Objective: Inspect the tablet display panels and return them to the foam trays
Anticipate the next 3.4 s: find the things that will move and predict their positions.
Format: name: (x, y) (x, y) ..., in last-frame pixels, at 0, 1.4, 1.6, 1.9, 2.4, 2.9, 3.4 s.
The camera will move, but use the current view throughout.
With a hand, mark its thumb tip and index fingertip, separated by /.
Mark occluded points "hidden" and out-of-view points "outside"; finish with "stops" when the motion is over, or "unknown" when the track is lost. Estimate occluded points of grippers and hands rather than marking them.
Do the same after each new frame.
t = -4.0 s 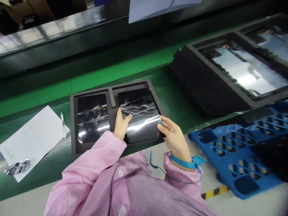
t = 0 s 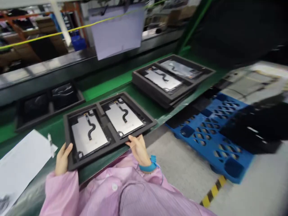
tablet display panel: (88, 132) (92, 138) (92, 138) (92, 138) (92, 138) (93, 136) (92, 133)
metal tally counter: (4, 202) hidden (6, 215) outside outside (25, 178) (20, 177)
right hand: (130, 131)/(126, 130) (97, 163)/(95, 165) (96, 163)/(96, 164) (96, 162)/(96, 164) (96, 161)/(96, 159) (99, 138)/(104, 127) unknown

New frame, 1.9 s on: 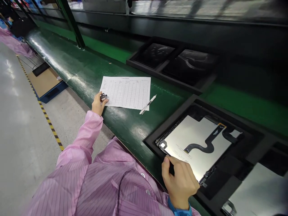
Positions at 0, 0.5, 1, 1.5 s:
tablet display panel: (197, 143) (197, 143) (192, 137) (205, 140)
metal tally counter: (104, 97) (103, 97) (126, 94) (133, 94)
left hand: (106, 100)/(102, 93) (106, 99)/(99, 88) (129, 98)/(122, 82) (182, 125)/(185, 115)
right hand: (167, 157)/(168, 160) (173, 160)/(174, 159) (199, 150)/(222, 151) unknown

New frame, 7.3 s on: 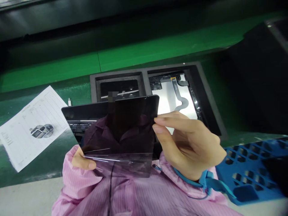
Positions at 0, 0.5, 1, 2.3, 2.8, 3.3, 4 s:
tablet display panel: (115, 135) (115, 133) (115, 128) (121, 121) (122, 121) (124, 115) (124, 108)
right hand: (152, 126)/(160, 110) (152, 123)/(155, 108) (151, 126)/(161, 130) (144, 147)/(140, 146) (143, 144)/(137, 143) (150, 148)/(155, 152) (145, 146)/(153, 148)

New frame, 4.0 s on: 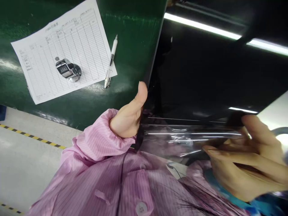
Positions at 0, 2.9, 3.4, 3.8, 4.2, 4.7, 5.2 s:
tablet display panel: (214, 78) (182, 89) (173, 91) (178, 87) (180, 84) (187, 82) (150, 70)
left hand: (136, 86)/(161, 77) (138, 71)/(161, 76) (142, 77)/(161, 68) (146, 88)/(151, 73) (140, 77)/(161, 78) (138, 76)/(156, 80) (128, 37)/(132, 42)
right hand: (198, 144)/(206, 151) (183, 139)/(187, 138) (173, 138)/(173, 127) (236, 134)/(212, 121) (252, 152)/(238, 135) (220, 156)/(216, 134) (224, 138)/(222, 119)

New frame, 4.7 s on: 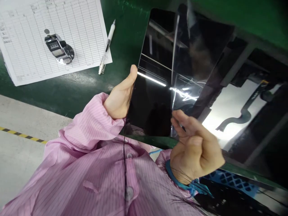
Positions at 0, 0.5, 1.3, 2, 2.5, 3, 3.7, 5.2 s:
tablet display panel: (173, 75) (143, 61) (161, 69) (179, 76) stops
tablet display panel: (238, 108) (238, 108) (238, 108) (227, 104) (242, 110) (283, 126) outside hidden
left hand: (131, 66)/(148, 72) (126, 20)/(128, 29) unknown
right hand: (194, 135)/(192, 116) (197, 122)/(196, 108) (227, 116)/(247, 115) (225, 114)/(227, 116) unknown

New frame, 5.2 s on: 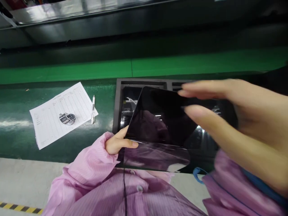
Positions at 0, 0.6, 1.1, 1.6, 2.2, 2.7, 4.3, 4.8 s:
tablet display panel: (162, 123) (167, 132) (156, 121) (153, 124) (151, 124) (158, 113) (140, 110) (141, 112)
left hand: (138, 146)/(144, 127) (139, 147)/(148, 127) (125, 135)/(132, 122) (120, 140)/(124, 131) (121, 139)/(125, 131) (130, 134)/(132, 120) (115, 107)/(117, 101) (112, 107)/(114, 102)
right hand: (178, 107)/(174, 90) (154, 90)/(147, 95) (204, 117)/(206, 96) (203, 131)/(209, 111) (198, 132)/(239, 99) (171, 148)/(169, 131) unknown

